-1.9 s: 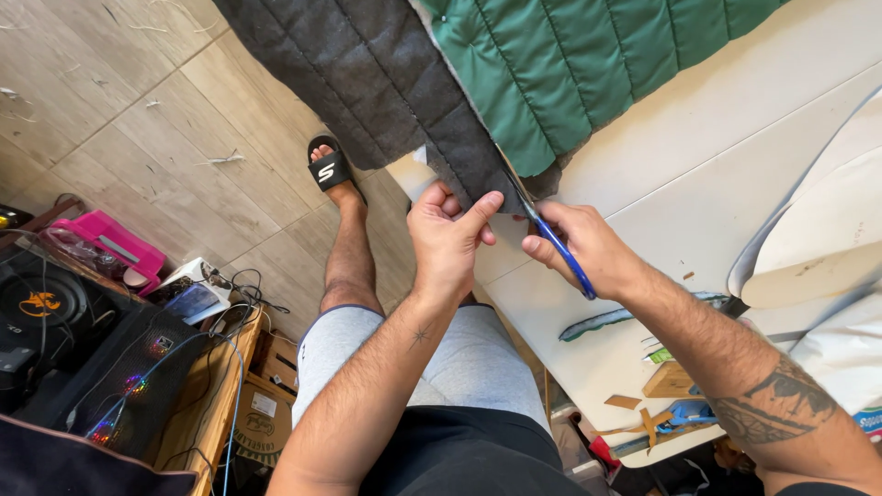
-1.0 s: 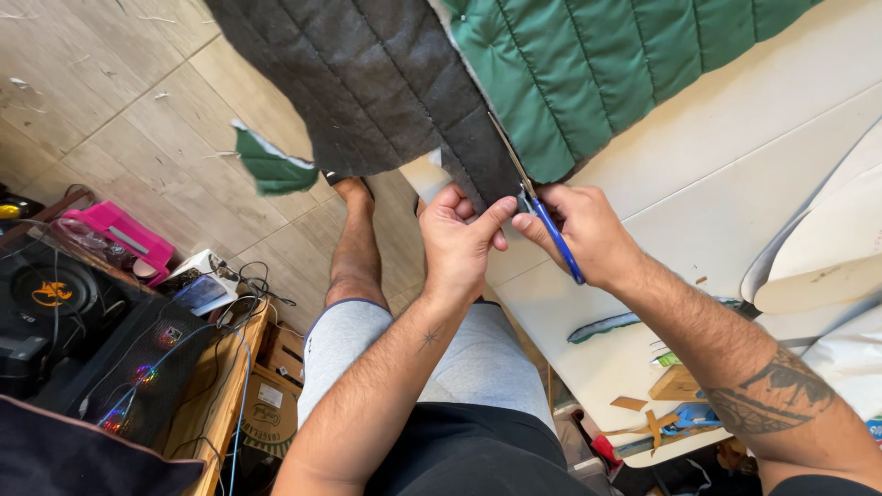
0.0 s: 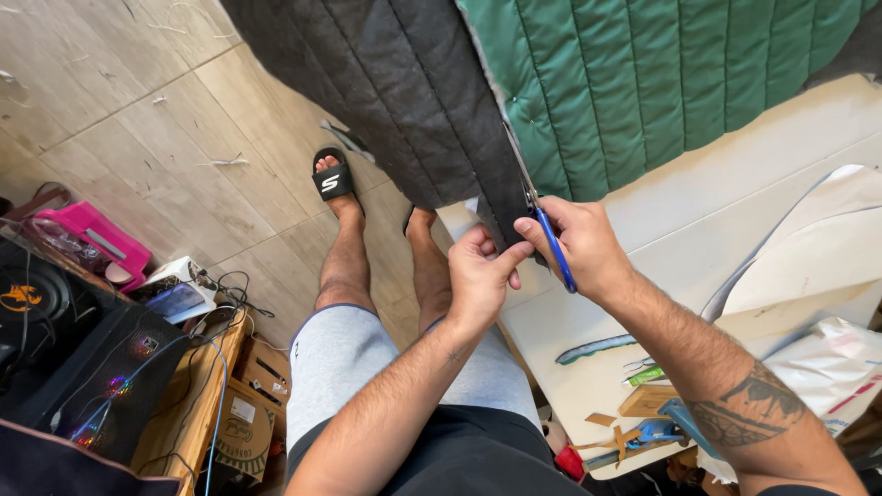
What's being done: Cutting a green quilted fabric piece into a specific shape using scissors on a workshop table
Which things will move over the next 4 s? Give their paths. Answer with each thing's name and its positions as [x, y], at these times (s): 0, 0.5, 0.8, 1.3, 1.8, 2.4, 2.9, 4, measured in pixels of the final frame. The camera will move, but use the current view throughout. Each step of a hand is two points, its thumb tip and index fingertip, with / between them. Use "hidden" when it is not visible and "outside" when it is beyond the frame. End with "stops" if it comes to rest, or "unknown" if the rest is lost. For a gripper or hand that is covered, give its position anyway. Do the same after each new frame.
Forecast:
blue-handled scissors: [539, 214] [524, 175] [513, 158] [503, 123] [489, 80] [468, 44] [475, 300] outside
large dark gray quilted fabric: [397, 90] [391, 70] [385, 63] [374, 43] [389, 25] outside outside outside
left hand: [532, 244]/[516, 240] [533, 244]/[518, 242] [533, 243]/[519, 240] [533, 244]/[521, 239] [534, 243]/[522, 238] [529, 254]/[519, 249] outside outside
right hand: [522, 217]/[535, 231] [505, 184]/[528, 203] [493, 163]/[524, 183] [485, 129]/[512, 153] [470, 82]/[500, 115] [445, 61]/[482, 92] [454, 293]/[458, 284] outside

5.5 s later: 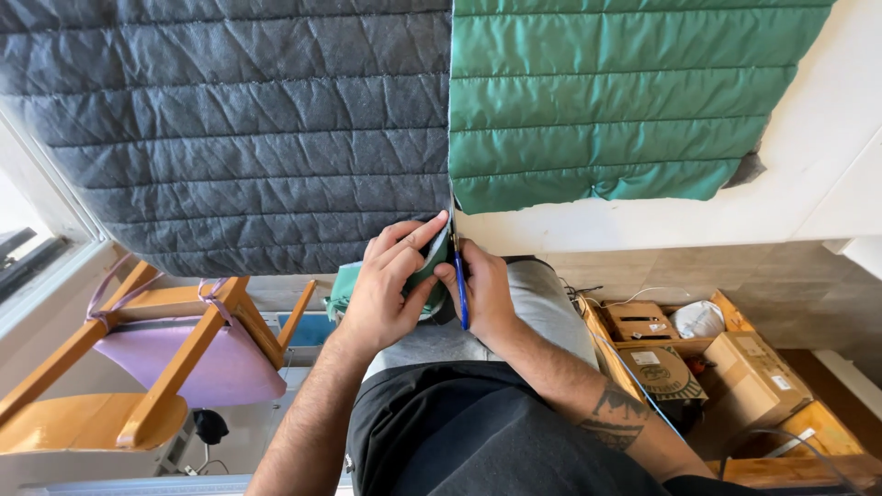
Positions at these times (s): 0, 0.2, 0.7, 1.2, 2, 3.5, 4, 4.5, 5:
blue-handled scissors: [458, 256] [455, 255] [450, 236] [448, 213] [653, 301] [684, 231] [704, 237] [701, 234] [743, 230]
large dark gray quilted fabric: [248, 131] [243, 121] [236, 106] [232, 93] [321, 135] stops
green quilted fabric piece: [620, 90] [620, 90] [620, 90] [620, 90] [620, 90] [620, 90] [620, 90] [620, 90] [669, 9]
left hand: [437, 272]/[417, 281] [436, 277]/[415, 284] [416, 281]/[395, 288] [411, 282]/[390, 287] [659, 250]/[661, 247] [725, 192]/[772, 160] [711, 210]/[768, 150] [699, 202]/[769, 142] [757, 179]/[746, 179]
right hand: [434, 263]/[447, 261] [430, 263]/[444, 254] [423, 240]/[436, 241] [426, 219]/[444, 242] [650, 305]/[617, 294] [695, 229]/[650, 223] [703, 242]/[664, 241] [691, 239]/[676, 239] [741, 236]/[716, 256]

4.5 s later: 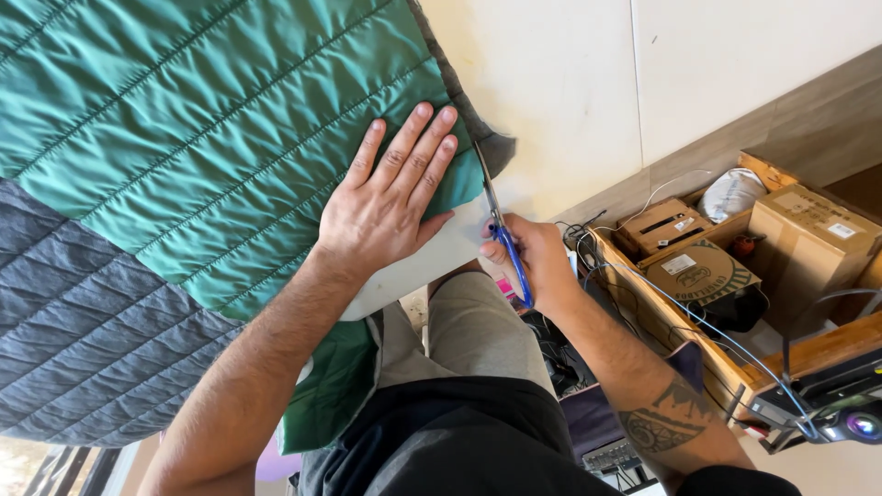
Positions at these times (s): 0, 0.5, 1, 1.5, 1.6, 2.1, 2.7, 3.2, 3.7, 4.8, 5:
blue-handled scissors: [499, 226] [504, 225] [511, 244] [501, 206] [501, 204] [498, 181] [491, 170] [476, 133] [456, 95] outside outside
green quilted fabric piece: [234, 117] [217, 108] [229, 118] [223, 135] [221, 134] [208, 117] [184, 91] [156, 45] [150, 36] [87, 1] [87, 1]
left hand: [456, 210]/[458, 135] [450, 192]/[454, 188] [447, 178]/[458, 186] [441, 183]/[453, 185] [440, 180]/[452, 186] [440, 179]/[450, 187] [437, 177]/[446, 183] [431, 181]/[440, 183] [431, 185]/[441, 190] [384, 53]/[371, 38] outside
right hand: [480, 243]/[485, 237] [488, 243]/[501, 257] [504, 269]/[495, 264] [487, 222]/[497, 231] [485, 223]/[493, 229] [486, 206]/[491, 208] [468, 191]/[489, 209] [452, 149]/[479, 171] [427, 101]/[448, 128] [439, 0]/[445, 23] outside/[426, 17]

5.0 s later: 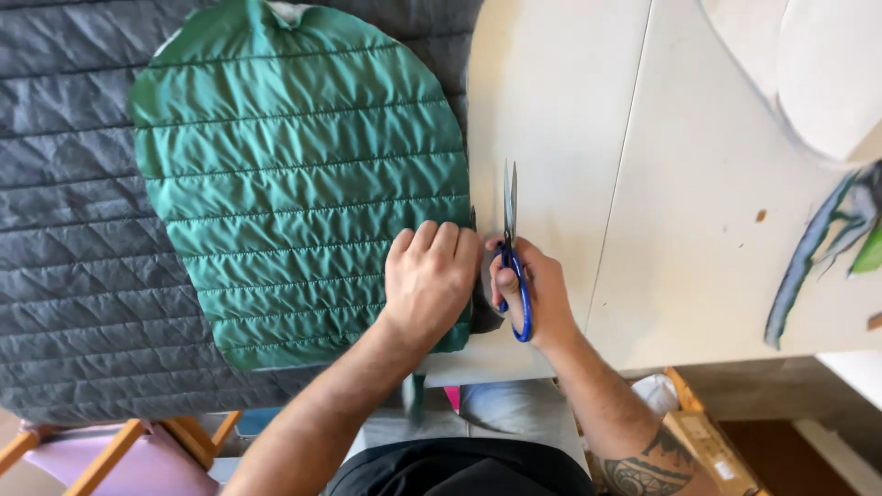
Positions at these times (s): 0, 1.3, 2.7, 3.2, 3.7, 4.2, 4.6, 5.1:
blue-handled scissors: [510, 252] [529, 244] [485, 219] [487, 181] [491, 171] [493, 172] [494, 164] [490, 133]
left hand: [471, 233]/[458, 247] [480, 203]/[460, 220] [464, 222]/[458, 231] [465, 218]/[453, 236] [466, 217]/[453, 233] [344, 82]/[318, 46] [376, 100]/[334, 9] [377, 102]/[337, 6]
right hand: [492, 272]/[482, 261] [512, 274]/[504, 250] [460, 224]/[478, 255] [470, 186]/[483, 219] [469, 176]/[502, 208] [474, 185]/[497, 202] [478, 178]/[504, 196] [468, 155]/[504, 168]

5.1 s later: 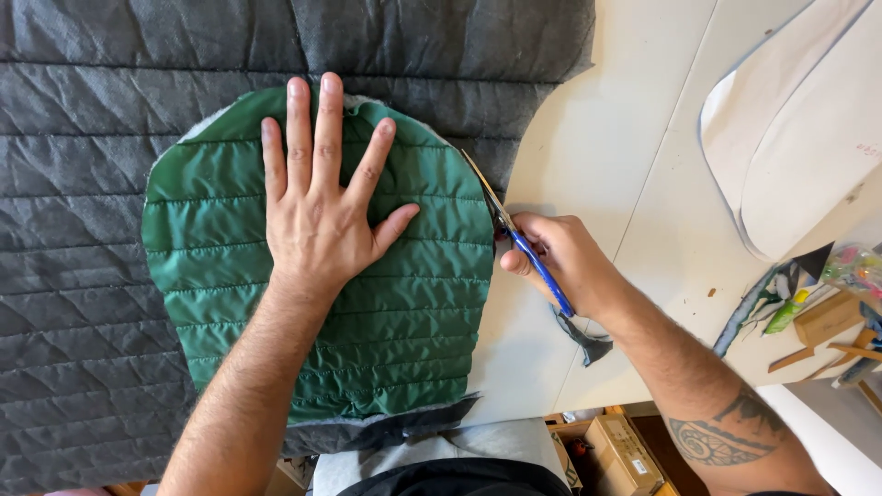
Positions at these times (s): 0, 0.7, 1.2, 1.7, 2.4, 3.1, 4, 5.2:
blue-handled scissors: [514, 234] [505, 210] [515, 201] [494, 178] [475, 162] [473, 161] [433, 142] [420, 133]
left hand: [422, 213]/[390, 119] [418, 209]/[380, 119] [414, 209]/[363, 118] [404, 208]/[346, 134] [393, 206]/[332, 122] [397, 201]/[329, 119] [386, 203]/[323, 130] [352, 212]/[302, 139]
right hand: [498, 260]/[520, 261] [486, 240]/[509, 231] [496, 232]/[514, 215] [478, 212]/[521, 197] [459, 199]/[508, 183] [459, 192]/[514, 175] [413, 174]/[470, 154] [404, 173]/[454, 144]

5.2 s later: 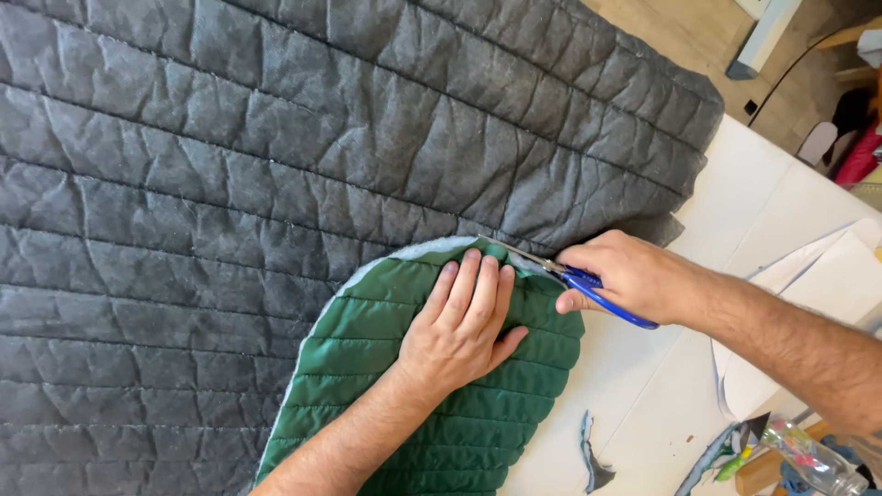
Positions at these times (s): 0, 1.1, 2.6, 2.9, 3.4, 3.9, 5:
blue-handled scissors: [562, 273] [531, 247] [493, 238] [487, 238] [458, 240] [421, 244] [387, 271]
left hand: [529, 330]/[512, 268] [523, 335]/[512, 277] [498, 322]/[495, 278] [497, 323]/[496, 281] [495, 321]/[498, 280] [487, 318]/[495, 277] [484, 304]/[488, 273]
right hand: [548, 301]/[583, 287] [529, 287]/[561, 258] [498, 270]/[515, 235] [498, 278]/[518, 234] [473, 277]/[497, 227] [440, 286]/[454, 230] [403, 291]/[400, 248]

